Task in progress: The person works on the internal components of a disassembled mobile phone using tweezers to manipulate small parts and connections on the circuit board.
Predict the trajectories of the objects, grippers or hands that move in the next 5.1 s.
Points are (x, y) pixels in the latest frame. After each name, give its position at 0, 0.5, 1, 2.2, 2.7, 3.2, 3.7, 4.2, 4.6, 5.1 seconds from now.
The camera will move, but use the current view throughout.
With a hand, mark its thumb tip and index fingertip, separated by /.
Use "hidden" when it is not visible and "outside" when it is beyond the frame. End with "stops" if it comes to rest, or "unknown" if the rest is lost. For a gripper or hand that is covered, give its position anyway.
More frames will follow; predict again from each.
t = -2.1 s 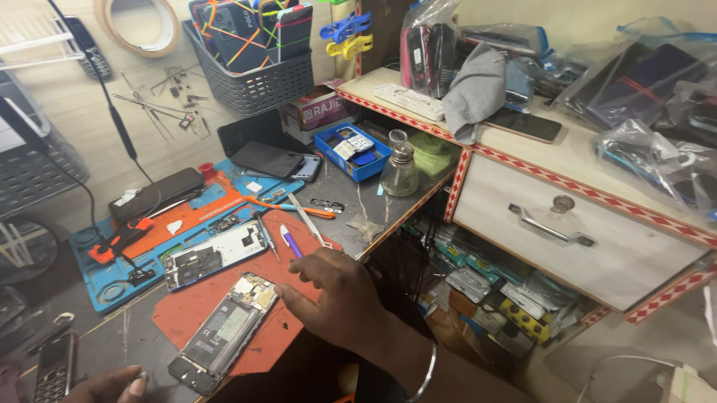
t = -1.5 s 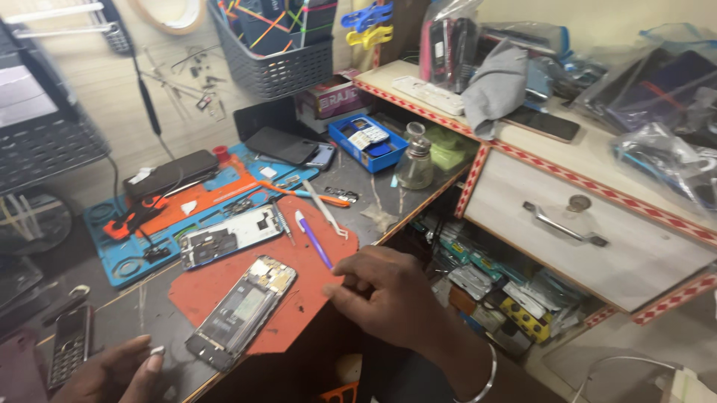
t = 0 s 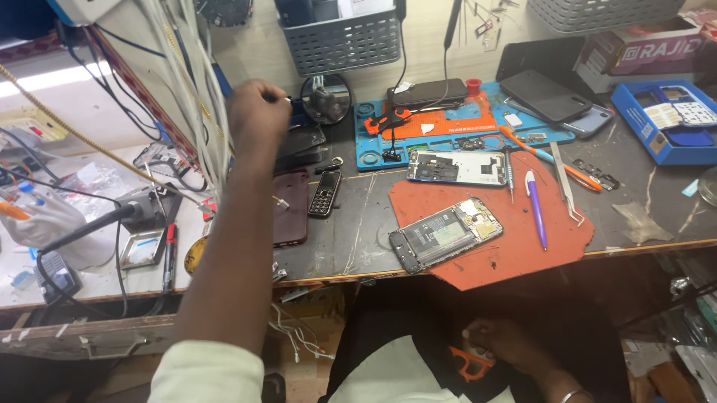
opened smartphone with black Mi battery: (446, 235) (446, 235) (446, 235) (446, 235) (446, 235) (465, 227) (467, 230) (467, 230) (465, 217) (470, 219)
curved metal tweezers: (565, 184) (565, 184) (565, 184) (565, 184) (565, 184) (565, 184) (565, 184) (597, 149) (594, 231) (582, 251)
left hand: (283, 100)/(281, 96) (267, 69)/(272, 74) (288, 78)/(288, 76) (306, 86)/(290, 81) (293, 77)/(288, 69) (467, 245)/(444, 214) (509, 132)/(493, 133) (496, 138)/(482, 138) (479, 181)/(463, 174) (481, 182)/(470, 178)
right hand: (465, 333)/(466, 340) (472, 322)/(475, 331) (472, 318)/(470, 323) (477, 319)/(474, 323) (471, 317)/(473, 326) (479, 329)/(481, 333) (592, 265)/(594, 260) (590, 163)/(598, 150) (547, 203)/(551, 192) (538, 216)/(541, 205)

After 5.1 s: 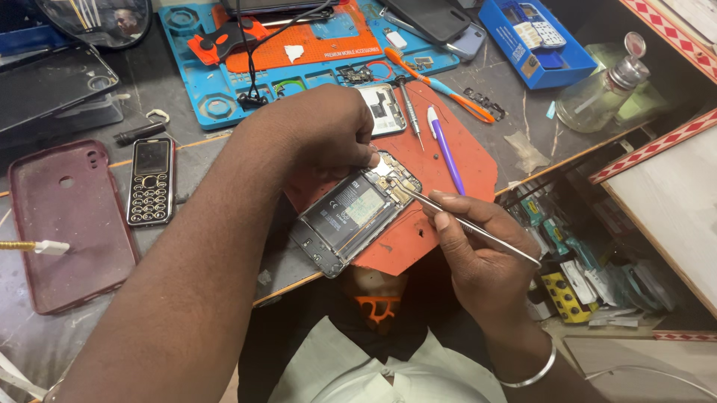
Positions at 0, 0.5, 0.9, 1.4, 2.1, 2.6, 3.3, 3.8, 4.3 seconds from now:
curved metal tweezers: (470, 226) (462, 233) (450, 249) (438, 253) (431, 254) (436, 251) (461, 235) (483, 228) (474, 229)
left hand: (366, 168)/(351, 160) (373, 166)/(353, 165) (376, 166)/(356, 170) (381, 170)/(384, 156) stops
right hand: (442, 216)/(444, 200) (435, 219)/(439, 203) (423, 228)/(433, 212) (417, 233)/(427, 221) (414, 231)/(422, 219) (421, 230)/(426, 223) (431, 221)/(438, 213) (451, 218)/(454, 201) (448, 223)/(454, 203)

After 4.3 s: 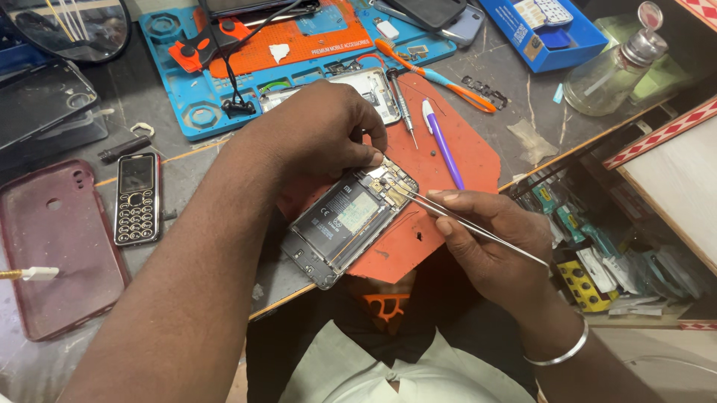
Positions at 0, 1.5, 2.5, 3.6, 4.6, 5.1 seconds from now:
opened smartphone with black Mi battery: (351, 221) (348, 222) (349, 223) (354, 230) (366, 232) (362, 226)
curved metal tweezers: (473, 226) (474, 214) (480, 204) (522, 188) (547, 200) (505, 167)
left hand: (374, 165)/(375, 153) (373, 166)/(374, 154) (373, 166)/(376, 155) (374, 179)/(365, 161) (315, 174)/(299, 174) (353, 279)/(343, 245)
right hand: (444, 221)/(450, 199) (446, 213)/(445, 198) (454, 205)/(451, 193) (520, 197)/(527, 178) (548, 206)/(545, 191) (473, 181)/(487, 153)

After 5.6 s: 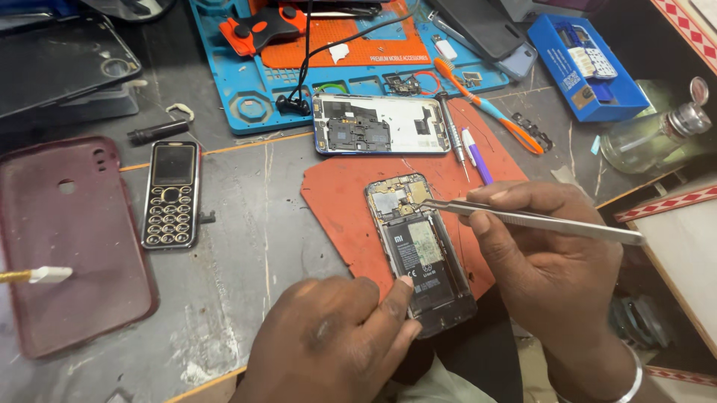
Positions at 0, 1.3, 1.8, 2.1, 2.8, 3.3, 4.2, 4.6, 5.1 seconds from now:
curved metal tweezers: (532, 221) (503, 255) (498, 256) (494, 256) (499, 251) (503, 254) (488, 262) (503, 250) (514, 230)
left hand: (408, 331)/(404, 290) (415, 352)/(403, 298) (408, 348)/(399, 298) (410, 349)/(402, 299) (408, 351)/(399, 300) (411, 358)/(400, 304) (410, 353)/(397, 306) (413, 351)/(398, 306) (413, 337)/(393, 302)
right hand: (481, 216)/(501, 200) (451, 226)/(478, 219) (451, 230)/(475, 222) (449, 231)/(472, 223) (453, 227)/(474, 217) (459, 227)/(477, 217) (441, 231)/(456, 226) (456, 230)/(468, 223) (472, 220)/(480, 205)

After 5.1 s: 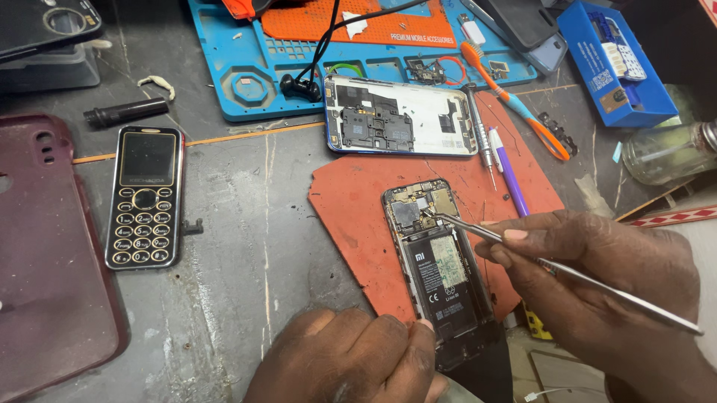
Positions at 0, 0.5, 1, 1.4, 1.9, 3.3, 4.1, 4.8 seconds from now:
opened smartphone with black Mi battery: (438, 272) (440, 270) (448, 275) (456, 280) (455, 282) (461, 286) (472, 322) (462, 326)
curved metal tweezers: (560, 269) (574, 243) (591, 232) (587, 212) (580, 199) (581, 187) (623, 330) (641, 381)
left hand: (434, 378)/(413, 335) (438, 379)/(416, 334) (443, 393)/(418, 340) (449, 388)/(423, 339) outside/(419, 342) outside/(419, 346) outside/(429, 361) (401, 344)/(457, 228)
right hand: (509, 251)/(521, 236) (521, 234)/(523, 219) (523, 232)/(530, 218) (526, 229)/(528, 210) (525, 229)/(536, 217) (534, 224)/(525, 213) (597, 329)/(589, 299) (608, 369)/(590, 338)

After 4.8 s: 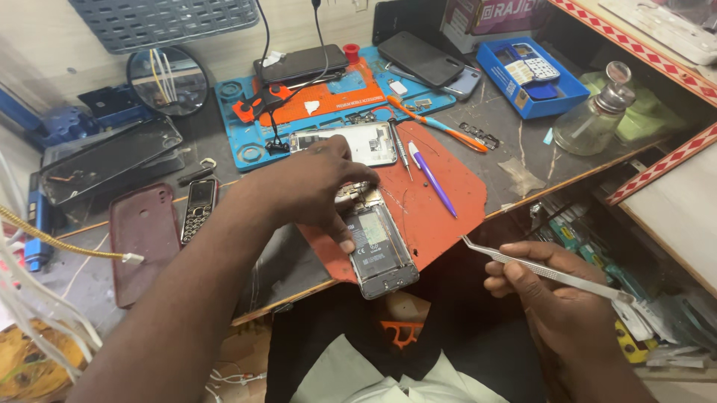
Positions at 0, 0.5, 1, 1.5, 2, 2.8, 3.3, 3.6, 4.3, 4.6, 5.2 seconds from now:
opened smartphone with black Mi battery: (374, 238) (385, 242) (381, 230) (380, 225) (368, 219) (374, 221) (375, 221) (380, 218) (385, 202) stops
curved metal tweezers: (548, 272) (521, 259) (514, 264) (442, 282) (428, 280) (421, 289) (422, 295) (417, 295) (426, 294) (418, 292) (416, 295)
left hand: (337, 257)/(375, 183) (352, 273)/(384, 191) (391, 272)/(339, 218) (353, 276)/(326, 201) (351, 274)/(325, 200) (353, 276)/(330, 210) (354, 276)/(331, 211) (360, 275)/(338, 213) (384, 266)/(344, 209) (382, 269)/(345, 211) (384, 272)/(347, 216)
right hand: (517, 267)/(508, 250) (487, 251)/(480, 237) (474, 254)/(474, 234) (409, 270)/(409, 249) (398, 267)/(398, 246) (391, 272)/(392, 252) (390, 272)/(391, 254) (389, 274)/(389, 255) (401, 270)/(405, 250) (401, 273)/(400, 250) (398, 275)/(398, 253)

